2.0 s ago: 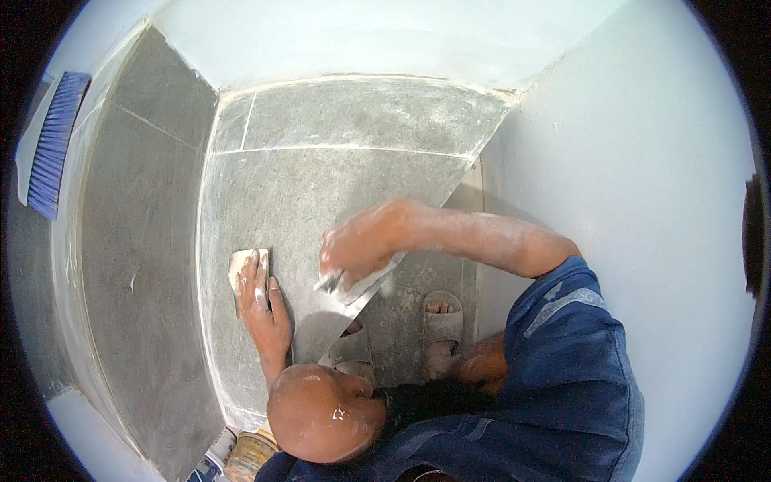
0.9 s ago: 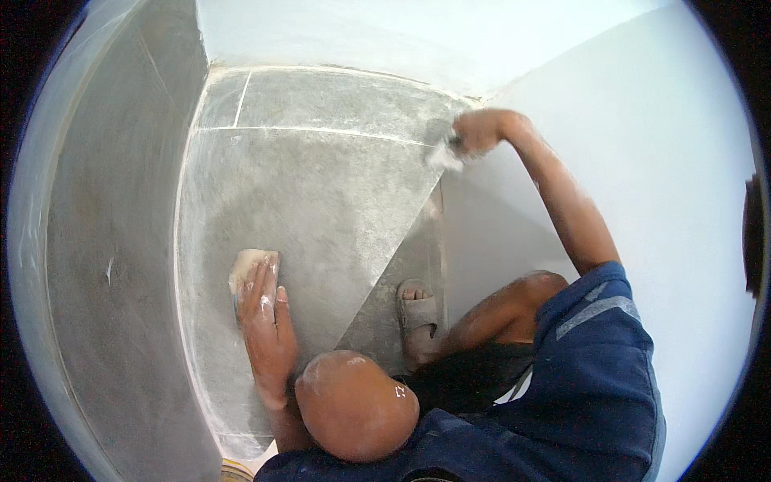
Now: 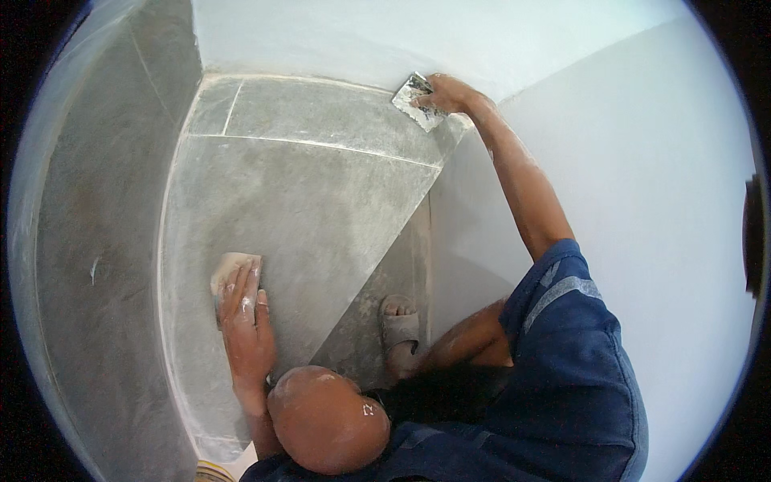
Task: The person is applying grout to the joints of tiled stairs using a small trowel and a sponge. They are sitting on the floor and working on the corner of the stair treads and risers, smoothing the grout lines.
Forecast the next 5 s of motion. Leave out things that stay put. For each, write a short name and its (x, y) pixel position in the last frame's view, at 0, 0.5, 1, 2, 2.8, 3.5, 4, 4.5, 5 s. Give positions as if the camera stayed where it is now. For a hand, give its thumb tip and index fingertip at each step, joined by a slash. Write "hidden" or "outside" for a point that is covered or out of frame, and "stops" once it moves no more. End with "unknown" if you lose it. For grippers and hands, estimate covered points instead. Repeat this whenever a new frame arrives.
grout-covered metal scraper: (418, 102) (404, 119) (357, 223) (330, 328) (335, 336) (317, 346) (317, 338) (369, 292) (460, 119)
pale yellow sponge: (235, 277) (231, 277) (238, 176) (390, 149) (325, 114) (413, 120) (413, 145) (400, 134) (309, 104)
left hand: (260, 293)/(253, 265) (257, 292)/(246, 265) (264, 200)/(257, 175) (387, 156)/(386, 139) (330, 123)/(320, 114) (417, 148)/(417, 140) (420, 160)/(417, 143) (404, 146)/(400, 132) (325, 120)/(318, 105)
right hand: (414, 104)/(424, 95) (401, 118)/(411, 110) (363, 230)/(330, 206) (329, 326)/(314, 311) (337, 344)/(318, 321) (313, 339)/(298, 329) (310, 337)/(297, 324) (359, 298)/(341, 270) (452, 116)/(461, 116)

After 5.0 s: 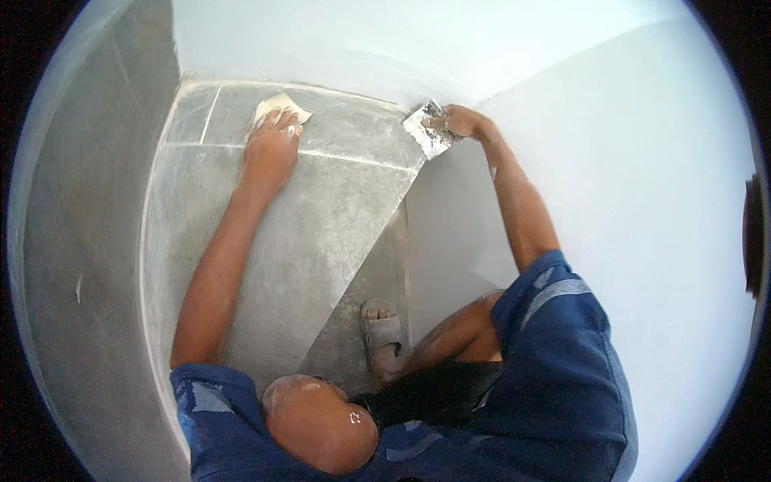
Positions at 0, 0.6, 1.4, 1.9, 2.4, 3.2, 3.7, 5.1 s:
grout-covered metal scraper: (430, 128) (411, 121) (387, 119) (379, 119) (375, 139) (349, 142) (351, 141) (339, 118)
right hand: (421, 125)/(431, 125) (405, 117)/(411, 118) (378, 122)/(386, 116) (371, 132)/(379, 115) (370, 133)/(378, 117) (365, 146)/(366, 144) (363, 151)/(364, 147) (361, 112)/(359, 108)

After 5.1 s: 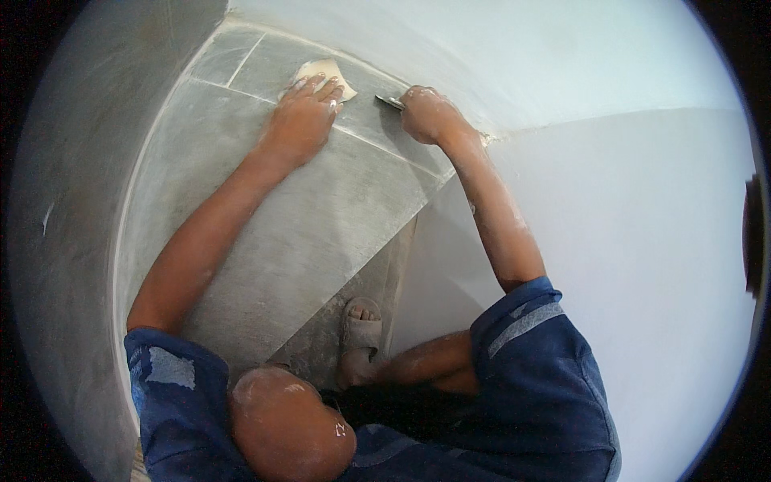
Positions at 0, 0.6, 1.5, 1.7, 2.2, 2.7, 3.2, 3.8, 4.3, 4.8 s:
grout-covered metal scraper: (390, 102) (314, 361) (398, 87) (431, 89) (435, 85) (400, 182) (380, 114) (391, 170) (402, 136) (400, 96)
pale yellow sponge: (323, 82) (318, 61) (244, 69) (256, 70) (261, 70) (259, 74) (261, 73) (266, 70) stops
left hand: (335, 105)/(334, 85) (340, 81)/(334, 58) (295, 84)/(270, 55) (297, 87)/(275, 57) (301, 87)/(285, 58) (302, 88)/(289, 60) (303, 90)/(291, 62) (308, 89)/(299, 59) stops
right hand: (415, 104)/(413, 99) (336, 345)/(326, 338) (426, 109)/(410, 105) (446, 100)/(438, 98) (442, 97)/(441, 90) (415, 176)/(409, 162) (388, 130)/(395, 122) (396, 166)/(414, 151) (404, 147)/(417, 124) (402, 123)/(415, 106)

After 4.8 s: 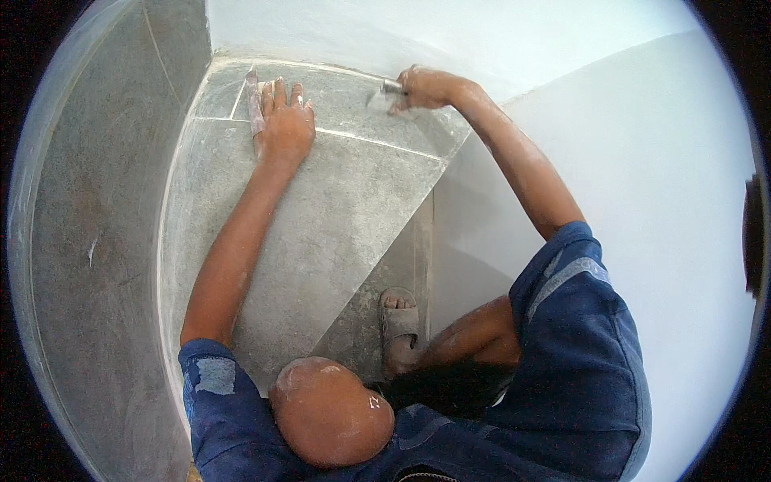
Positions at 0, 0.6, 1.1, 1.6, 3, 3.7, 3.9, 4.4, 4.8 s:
grout-covered metal scraper: (388, 95) (464, 122) (473, 123) (474, 122) (459, 141) (438, 144) (427, 137) (415, 166) (423, 187)
right hand: (396, 119)/(405, 101) (475, 127)/(482, 119) (470, 137)/(483, 129) (472, 137)/(486, 127) (460, 143)/(465, 132) (438, 163)/(435, 143) (432, 150)/(428, 131) (419, 168)/(406, 145) (425, 182)/(413, 166)

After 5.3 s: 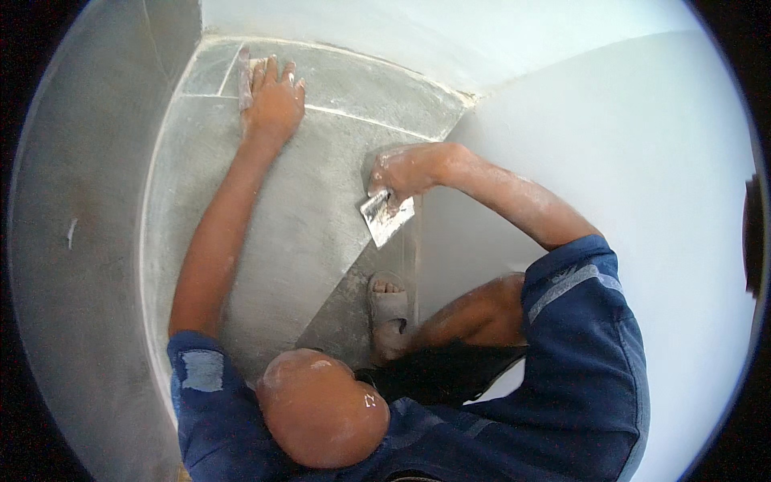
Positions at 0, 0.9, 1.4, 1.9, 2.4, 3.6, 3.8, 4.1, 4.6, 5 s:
grout-covered metal scraper: (387, 216) (223, 41) (228, 57) (199, 124) (181, 275) (292, 154) (256, 176) (306, 153) (290, 160) (297, 157)
pale yellow sponge: (257, 75) (191, 252) (222, 245) (277, 258) (284, 262) (170, 390) (165, 318) (187, 435) (181, 268) (150, 293)
left hand: (296, 84)/(283, 61) (237, 271)/(222, 244) (250, 277)/(255, 247) (288, 294)/(314, 265) (303, 289)/(314, 254) (192, 398)/(164, 353) (191, 346)/(172, 297) (202, 426)/(178, 406) (194, 289)/(200, 250) (163, 306)/(161, 275)
right hand: (387, 202)/(374, 182) (222, 54)/(235, 35) (220, 74)/(230, 48) (194, 141)/(202, 91) (176, 271)/(167, 224) (292, 152)/(285, 128) (267, 174)/(255, 141) (306, 149)/(304, 128) (293, 151)/(294, 135) (300, 149)/(298, 138)

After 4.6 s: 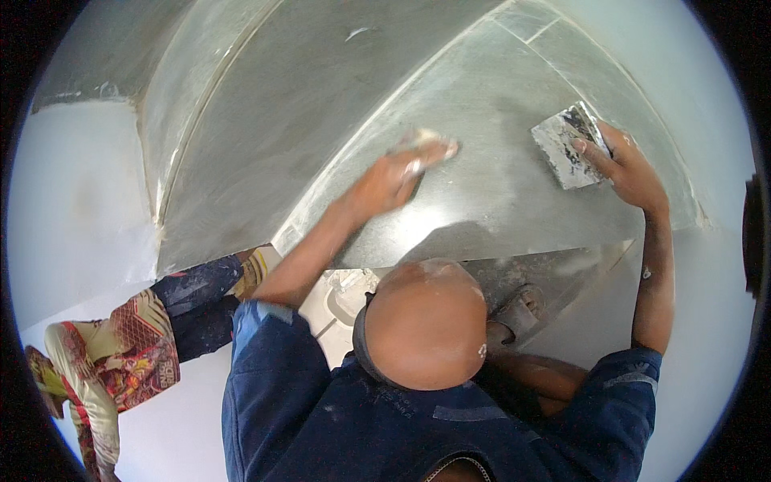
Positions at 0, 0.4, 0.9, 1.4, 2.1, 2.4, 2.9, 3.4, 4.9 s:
grout-covered metal scraper: (572, 146) (576, 148) (562, 140) (573, 149) (575, 143) (577, 144) (578, 147) (546, 161) (531, 163)
pale yellow sponge: (424, 143) (375, 138) (444, 84) (319, 213) (293, 219) (346, 176) (486, 14) (450, 25) outside
left hand: (419, 166)/(454, 146) (378, 156)/(397, 134) (445, 108)/(468, 92) (324, 228)/(343, 206) (304, 228)/(315, 204) (346, 198)/(373, 174) (460, 45)/(498, 21) (440, 47)/(474, 28) (542, 9)/(572, 12)
right hand: (583, 143)/(584, 129) (586, 145)/(583, 134) (579, 138)/(573, 126) (583, 141)/(577, 139) (584, 136)/(582, 129) (587, 141)/(583, 125) (584, 142)/(581, 126) (551, 152)/(540, 140) (530, 158)/(523, 155)

